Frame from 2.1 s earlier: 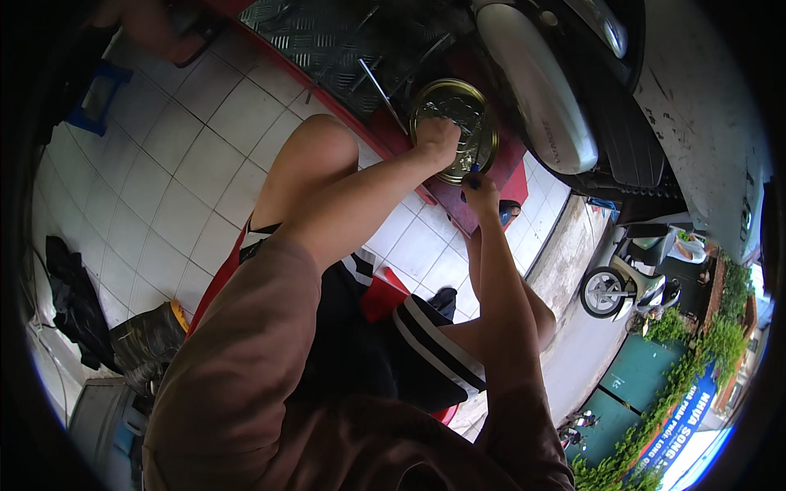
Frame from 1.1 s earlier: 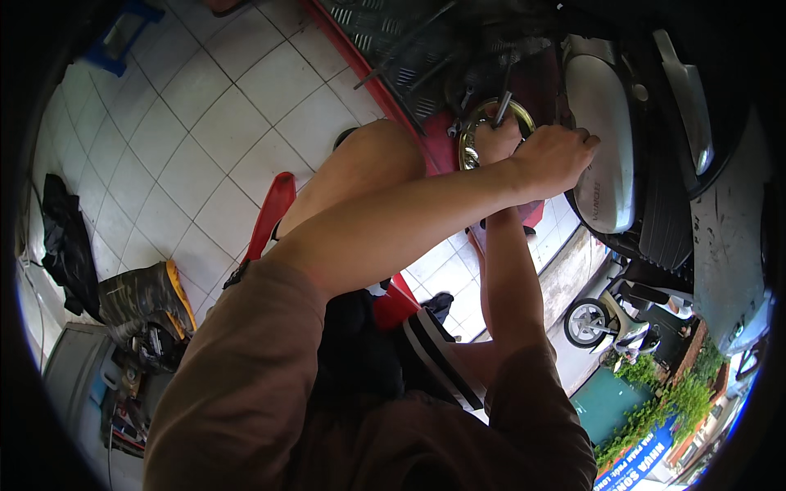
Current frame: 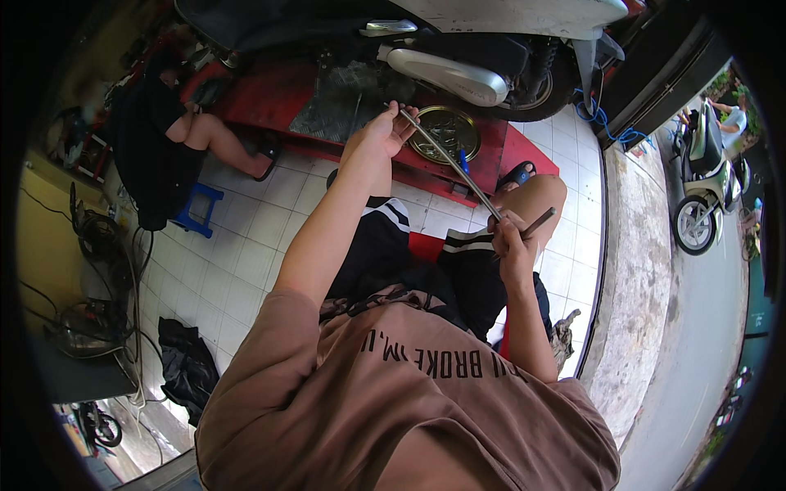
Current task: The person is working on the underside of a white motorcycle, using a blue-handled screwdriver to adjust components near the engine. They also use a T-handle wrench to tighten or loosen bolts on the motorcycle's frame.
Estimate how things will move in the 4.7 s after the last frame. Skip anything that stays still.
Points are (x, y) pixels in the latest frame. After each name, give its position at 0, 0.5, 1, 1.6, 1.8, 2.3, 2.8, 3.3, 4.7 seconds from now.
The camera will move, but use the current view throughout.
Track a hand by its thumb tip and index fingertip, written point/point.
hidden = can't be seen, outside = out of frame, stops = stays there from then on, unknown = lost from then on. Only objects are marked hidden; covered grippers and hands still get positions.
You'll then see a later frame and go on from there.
steel T-handle wrench: (459, 171) (466, 161) (468, 166) (446, 170) (448, 159) (448, 156) (458, 149) (435, 151) (494, 124)
left hand: (393, 101)/(402, 106) (415, 68)/(422, 76) (423, 75)/(432, 83) (421, 86)/(428, 90) (424, 84)/(426, 88) (435, 103)/(433, 97) (445, 84)/(448, 88) (416, 96)/(418, 100) (477, 79)/(462, 64)
right hand: (502, 218)/(493, 231) (516, 225)/(504, 239) (491, 238)/(491, 247) (460, 229)/(452, 202) (455, 208)/(443, 200) (453, 206)/(442, 204) (455, 201)/(445, 196) (448, 202)/(446, 207) (476, 130)/(469, 138)

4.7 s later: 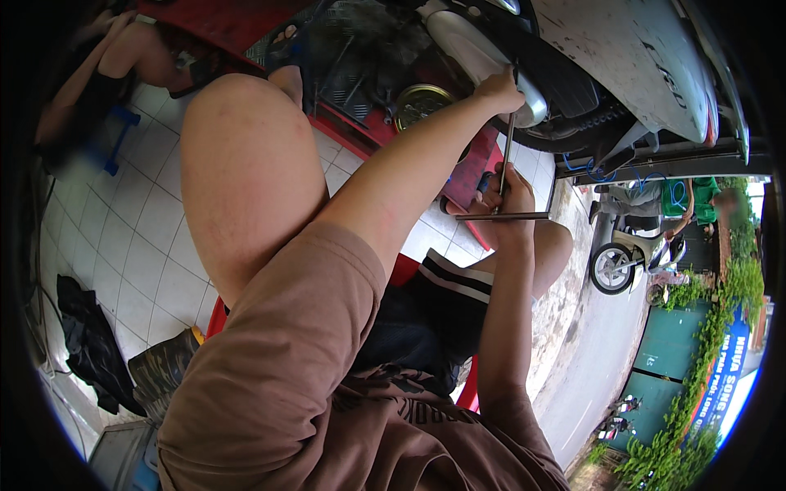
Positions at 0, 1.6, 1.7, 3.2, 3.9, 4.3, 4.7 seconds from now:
steel T-handle wrench: (507, 147) (513, 117) (522, 111) (500, 115) (505, 114) stops
left hand: (521, 95)/(507, 67) (517, 122)/(500, 110) (528, 140)/(515, 127) (454, 192)/(448, 145) (481, 202)/(489, 149) (481, 207)/(487, 149) (476, 202)/(490, 149)
right hand: (510, 164)/(498, 169) (488, 141)/(479, 151) (478, 140)/(471, 146) (481, 129)/(470, 134) (476, 123)/(467, 129) (482, 121)/(468, 119) (484, 126)/(471, 127)

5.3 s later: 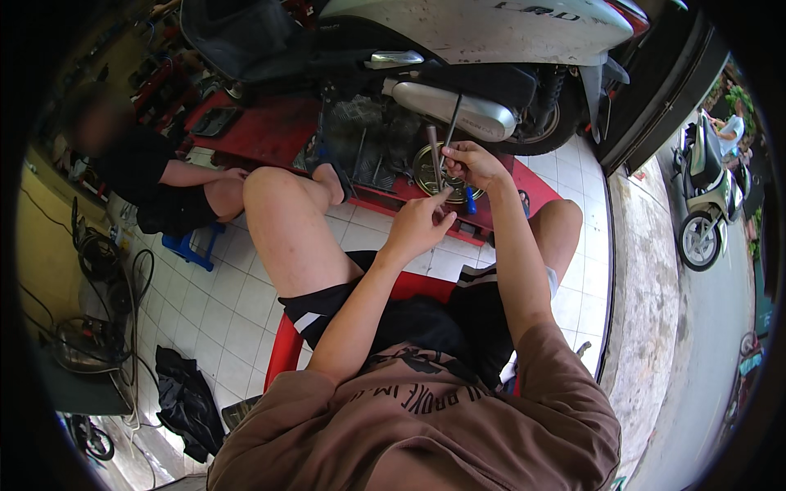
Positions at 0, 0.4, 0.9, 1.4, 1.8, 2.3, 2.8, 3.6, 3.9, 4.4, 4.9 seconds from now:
steel T-handle wrench: (450, 133) (449, 136) (442, 138) (433, 145) (442, 142) (440, 136) (442, 138) (447, 131) stops
left hand: (450, 215)/(443, 173) (460, 218)/(456, 179) (453, 208)/(451, 170) (443, 198)/(413, 174) (431, 168)/(441, 180) (425, 164)/(437, 175) (430, 169)/(440, 180) (433, 186)/(434, 184) (420, 168)/(394, 137) (449, 195)/(449, 188) (437, 173)/(433, 144)
right hand: (443, 148)/(440, 155) (440, 151)/(437, 156) (434, 151)/(425, 155) (436, 146)/(425, 150) (441, 147)/(430, 153) (564, 162)/(565, 168) (485, 153)/(485, 169) (429, 149)/(426, 162) (433, 141)/(433, 155) (440, 145)/(434, 154) (440, 141)/(435, 148)

